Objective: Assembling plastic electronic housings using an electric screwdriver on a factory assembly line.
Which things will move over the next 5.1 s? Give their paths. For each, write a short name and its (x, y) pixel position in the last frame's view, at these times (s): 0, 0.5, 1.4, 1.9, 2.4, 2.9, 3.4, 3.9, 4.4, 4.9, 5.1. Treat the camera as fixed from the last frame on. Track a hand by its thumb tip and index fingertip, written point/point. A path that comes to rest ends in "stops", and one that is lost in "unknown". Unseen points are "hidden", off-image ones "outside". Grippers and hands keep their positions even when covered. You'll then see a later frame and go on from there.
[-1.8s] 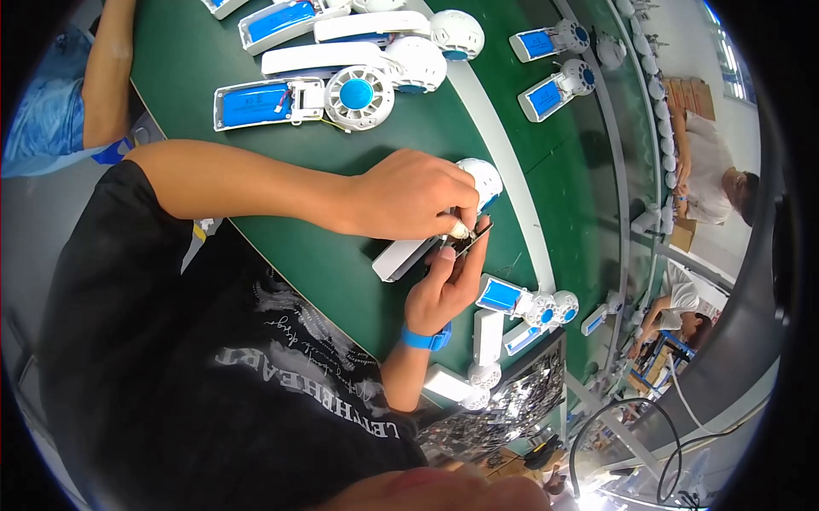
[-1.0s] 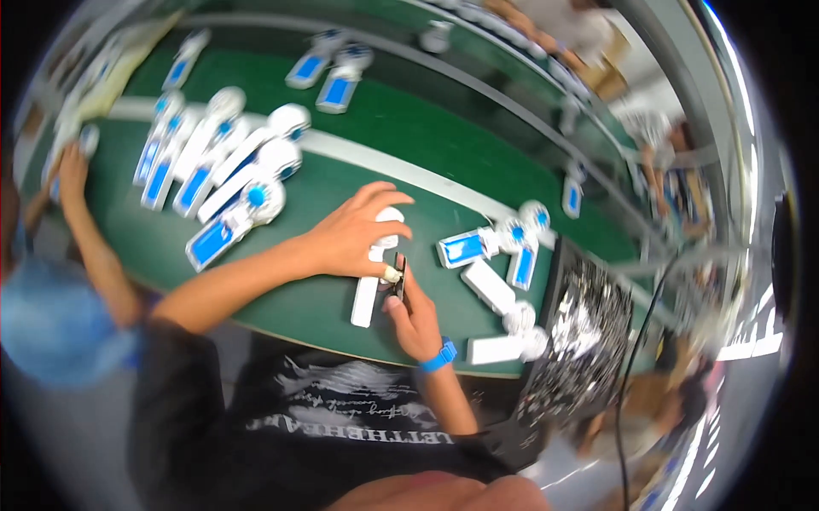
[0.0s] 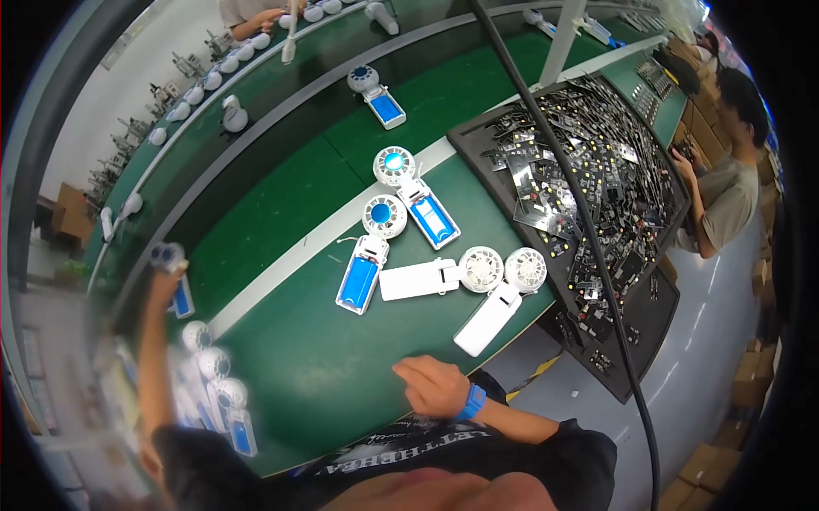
white handheld fan with blue battery: (175, 278) (261, 312) (220, 462) (219, 473) (223, 474) (225, 476) (209, 478) (201, 481) (202, 479) (253, 409) (283, 382)
white handheld fan with blue battery: (225, 290) (260, 273) (338, 327) stops
black circuit board: hidden hidden (417, 281) (370, 331) (365, 333) (343, 336) (290, 353) (283, 343) (290, 352) (302, 381) (301, 356)
left hand: (161, 275)/(161, 267) (282, 288)/(262, 257) (281, 352)/(281, 337) (287, 361)/(288, 346) (286, 358)/(286, 344) (282, 358)/(281, 344) (275, 358)/(270, 355) (274, 364)/(269, 363) (274, 362)/(271, 365) (286, 367)/(272, 351) (282, 349)/(272, 331)
right hand: (411, 383)/(395, 370) (490, 316)/(467, 302) (433, 305)/(422, 249) (402, 338)/(359, 334) (390, 325)/(352, 343) (355, 328)/(311, 335) (283, 357)/(265, 326) (287, 346)/(255, 323) (298, 358)/(258, 331) (317, 385)/(285, 355) (333, 389)/(304, 350)

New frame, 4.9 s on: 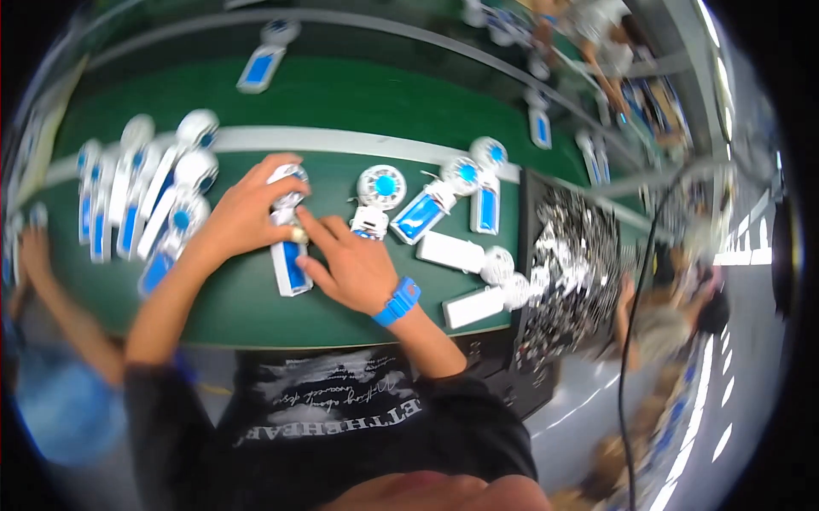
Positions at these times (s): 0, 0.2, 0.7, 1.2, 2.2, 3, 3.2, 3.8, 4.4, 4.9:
white handheld fan with blue battery: (267, 56) (267, 56) (267, 56) (266, 48) (305, 238) (279, 220) (278, 222) (277, 224) (280, 229) (386, 255)
black circuit board: (303, 243) (339, 221) hidden hidden hidden hidden hidden hidden hidden hidden
black circuit board: hidden hidden hidden hidden hidden (314, 223) (314, 228) (311, 227) (315, 247) (296, 233)
left hand: (296, 220)/(303, 194) (300, 200)/(308, 178) (128, 12)/(135, 12) (233, 66)/(217, 54) (285, 203)/(288, 196) (295, 211)/(297, 203) (293, 212)/(296, 203) (284, 222)/(290, 215) (286, 231)/(285, 228) (294, 211)/(302, 190)
right hand: (314, 257)/(311, 208) (336, 270)/(349, 218) (393, 320)/(398, 299) (399, 321)/(399, 303) (438, 281)/(456, 235) (305, 243)/(319, 189) (308, 243)/(323, 191) (311, 249)/(313, 197) (318, 265)/(316, 211) (296, 264)/(303, 215)

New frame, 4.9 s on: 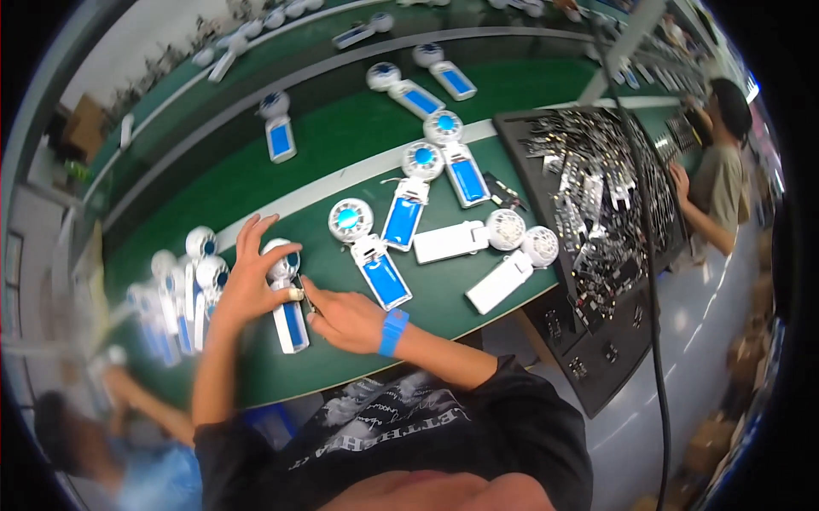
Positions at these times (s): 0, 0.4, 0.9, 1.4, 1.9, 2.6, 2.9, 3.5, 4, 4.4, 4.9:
white handheld fan with blue battery: (287, 294) (206, 195) hidden hidden hidden hidden hidden hidden hidden hidden hidden
white handheld fan with blue battery: (278, 125) (278, 125) (250, 138) (312, 228) (304, 246) (307, 254) (319, 261) (317, 278) (315, 282) (309, 278) (370, 299)
black circuit board: hidden hidden (600, 291) (593, 284) (337, 280) (327, 272) (331, 277) (355, 279) (338, 287) (320, 287) hidden
left hand: (292, 275)/(289, 257) (203, 173)/(200, 168) (237, 133)/(228, 128) (271, 219)/(272, 207) (280, 247)/(279, 246) (296, 270)/(297, 264) (299, 269)/(300, 264) (312, 266)/(314, 262) (321, 283)/(319, 277) (306, 288)/(307, 284) (309, 284)/(309, 278)
right hand: (315, 316)/(305, 274) (546, 304)/(557, 269) (586, 316)/(592, 293) (602, 284)/(602, 271) (356, 300)/(346, 272) (343, 285)/(331, 258) (339, 293)/(330, 261) (348, 294)/(345, 251) (337, 304)/(331, 257) (330, 303)/(323, 257) (321, 305)/(322, 261)

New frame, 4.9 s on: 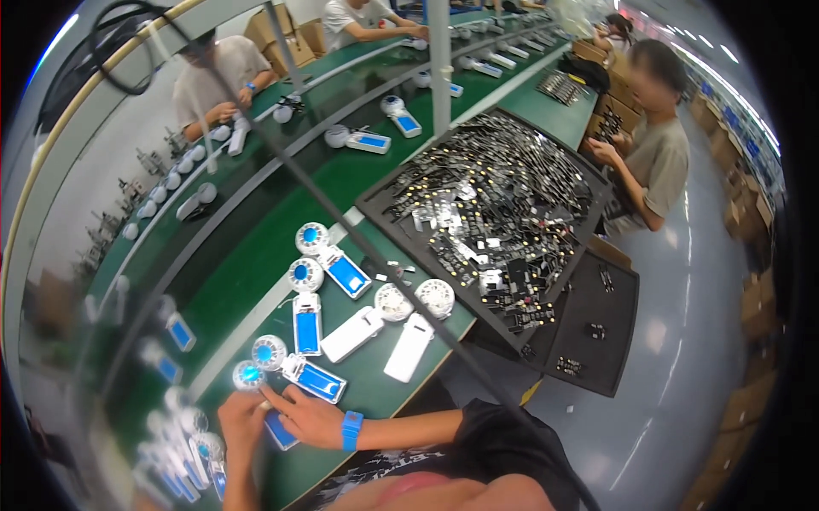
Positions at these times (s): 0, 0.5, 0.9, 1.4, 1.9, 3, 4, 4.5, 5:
white handheld fan with blue battery: (265, 404) (265, 396) (267, 405) (228, 402) (225, 447) (132, 296) (138, 274) stops
white handheld fan with plain hub: (358, 139) (358, 139) (358, 139) (358, 139) (358, 139) (358, 139) (217, 340) (229, 380) (214, 382)
black circuit board: hidden hidden hidden hidden hidden hidden (430, 271) (323, 419) (315, 414)
left hand: (267, 405)/(264, 401) (265, 405)/(260, 403) (268, 408)/(264, 405) (279, 398)/(275, 396) (294, 398)/(290, 397) (130, 326)/(120, 307) (229, 322)/(228, 309) (254, 390)/(240, 372) (249, 388)/(244, 381)
right hand: (283, 419)/(264, 384) (279, 420)/(262, 383) (284, 423)/(267, 386) (289, 412)/(272, 379) (304, 413)/(290, 381) (438, 378)/(420, 353) (422, 255)/(419, 233) (323, 416)/(296, 400) (341, 422)/(309, 407)

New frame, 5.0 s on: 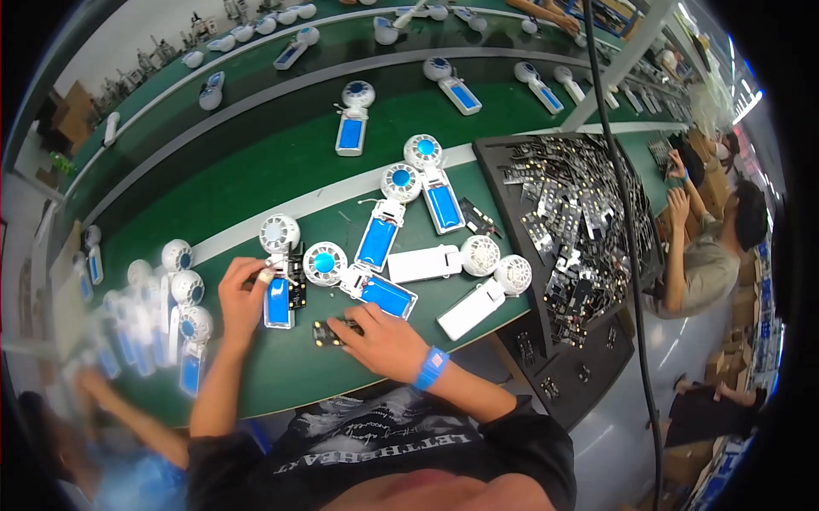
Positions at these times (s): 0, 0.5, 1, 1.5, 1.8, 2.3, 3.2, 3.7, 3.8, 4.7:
white handheld fan with plain hub: (280, 270) (283, 262) (267, 280) (263, 282) (221, 252) (207, 78) (207, 78) hidden hidden hidden
white handheld fan with blue battery: (353, 118) (353, 118) (353, 118) (353, 118) (353, 118) (353, 118) (285, 285) (271, 288) (270, 296) (263, 312)
black circuit board: (335, 332) (332, 328) (342, 318) (344, 326) (345, 319) (334, 322) (323, 301) (325, 302) (317, 306) (312, 311)
left hand: (269, 274)/(267, 264) (276, 281)/(269, 259) (284, 294)/(279, 279) (289, 319)/(276, 284) (226, 277)/(233, 254) (209, 119)/(213, 118) (284, 286)/(280, 264) (287, 294)/(289, 286) (288, 297)/(289, 288) (295, 313)/(294, 305)
right hand: (358, 351)/(334, 323) (348, 335)/(310, 317) (348, 344)/(338, 311) (355, 342)/(344, 307) (361, 343)/(350, 319) (349, 343)/(340, 321) (322, 325)/(324, 280) (328, 329)/(322, 286) (327, 331)/(319, 288) (323, 333)/(309, 296)

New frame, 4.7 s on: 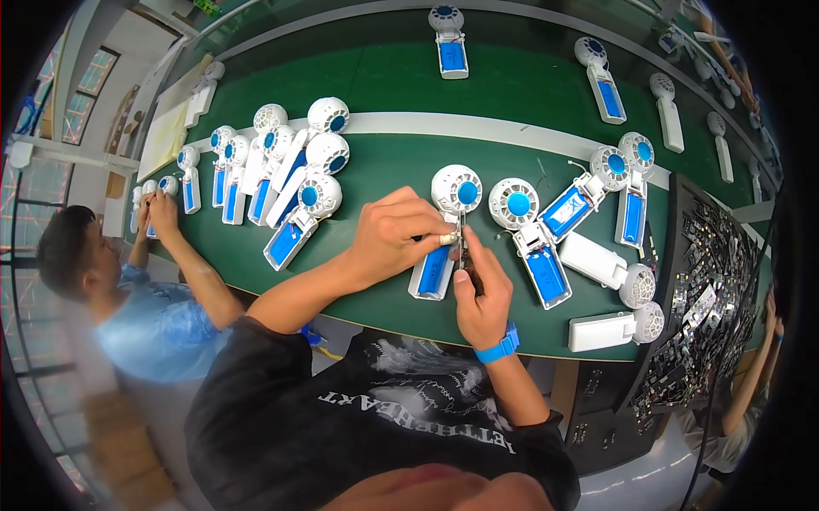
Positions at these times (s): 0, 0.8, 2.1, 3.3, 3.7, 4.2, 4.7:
white handheld fan with blue battery: (443, 233) (394, 236) (408, 253) hidden hidden hidden hidden
white handheld fan with blue battery: (448, 41) (448, 41) (448, 41) (298, 60) (443, 141) (414, 212) (397, 220)
black circuit board: (462, 245) (468, 250) (482, 268) hidden hidden hidden hidden
black circuit board: hidden hidden hidden hidden hidden (604, 249) (473, 218)
left hand: (441, 237)/(447, 229) (447, 245)/(449, 239) (464, 247)/(469, 241) (308, 49)/(292, 53) (453, 132)/(446, 123) (440, 188)/(446, 184) (439, 199)/(446, 189)
right hand: (460, 273)/(467, 228) (463, 273)/(469, 232) (487, 277)/(484, 238) (509, 346)/(504, 328) (699, 245)/(702, 207) (608, 259)/(612, 212) (472, 222)/(477, 184)

